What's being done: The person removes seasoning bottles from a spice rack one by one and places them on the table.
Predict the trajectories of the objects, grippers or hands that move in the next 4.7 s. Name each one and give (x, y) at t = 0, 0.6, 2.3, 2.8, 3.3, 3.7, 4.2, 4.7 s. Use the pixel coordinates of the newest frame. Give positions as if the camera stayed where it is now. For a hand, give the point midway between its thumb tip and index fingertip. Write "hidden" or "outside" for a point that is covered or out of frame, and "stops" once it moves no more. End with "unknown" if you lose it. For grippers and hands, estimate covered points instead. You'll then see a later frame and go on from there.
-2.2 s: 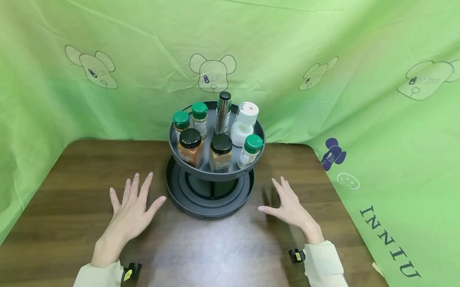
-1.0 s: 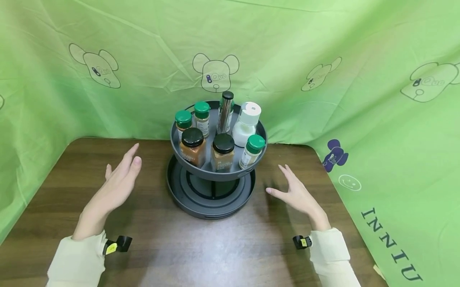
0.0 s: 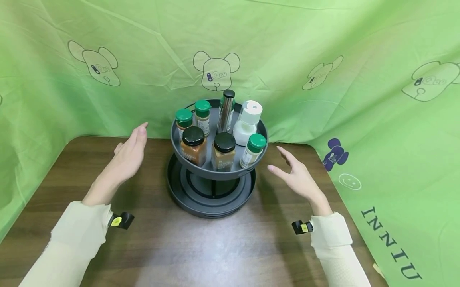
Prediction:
left hand: (147, 123) (157, 107) (192, 109) (191, 118) stops
right hand: (280, 156) (277, 140) (266, 134) (266, 133) (272, 124) (273, 110) (259, 96) (246, 93)

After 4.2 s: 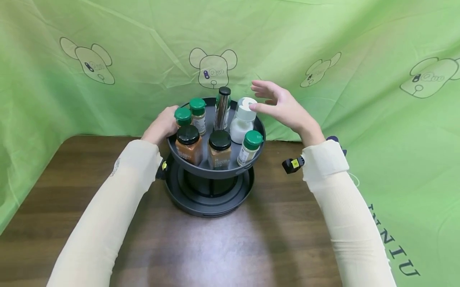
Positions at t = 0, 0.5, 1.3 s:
right hand: (256, 94) (243, 91) unknown

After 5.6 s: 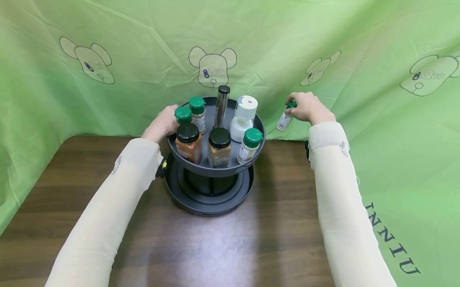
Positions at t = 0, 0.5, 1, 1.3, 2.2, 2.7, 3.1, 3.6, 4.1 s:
small green-capped spice bottle: (286, 116) (288, 129) (285, 145) (283, 151) stops
right hand: (292, 106) (294, 121) (292, 139) (291, 146) (290, 149) (291, 149) (290, 146) (290, 144) (292, 132)

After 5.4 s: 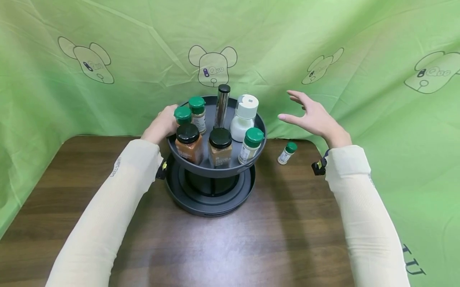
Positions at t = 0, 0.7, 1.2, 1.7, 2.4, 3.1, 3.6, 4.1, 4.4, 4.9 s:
white-capped glass salt bottle: (244, 118) (244, 118) (244, 118) (244, 118) (244, 119) (243, 119) (245, 116) (253, 105) (258, 103) (268, 104)
right hand: (290, 102) (266, 96) (248, 98) (238, 107) (240, 108) (239, 108) (243, 104) (254, 90) (258, 87) (269, 87)

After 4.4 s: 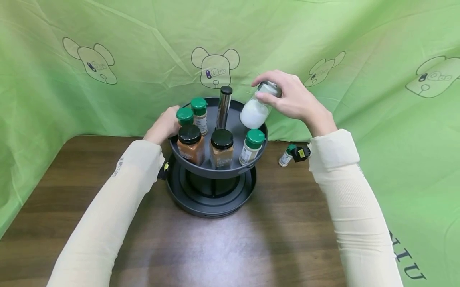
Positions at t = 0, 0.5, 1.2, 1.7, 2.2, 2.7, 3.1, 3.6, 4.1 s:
white-capped glass salt bottle: (259, 105) (270, 106) (283, 108) (288, 108) (291, 110) (301, 110) (308, 112) (319, 123) (319, 132)
right hand: (260, 89) (271, 89) (287, 90) (293, 90) (295, 95) (305, 94) (314, 98) (325, 111) (325, 123)

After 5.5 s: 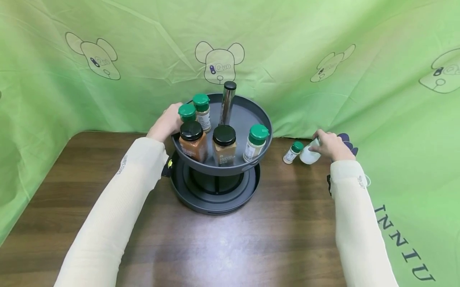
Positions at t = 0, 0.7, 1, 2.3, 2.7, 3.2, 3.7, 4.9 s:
white-capped glass salt bottle: (313, 151) (308, 154) stops
right hand: (318, 143) (313, 149) (312, 149) (310, 145) (312, 140) (319, 126) (325, 117) (322, 104)

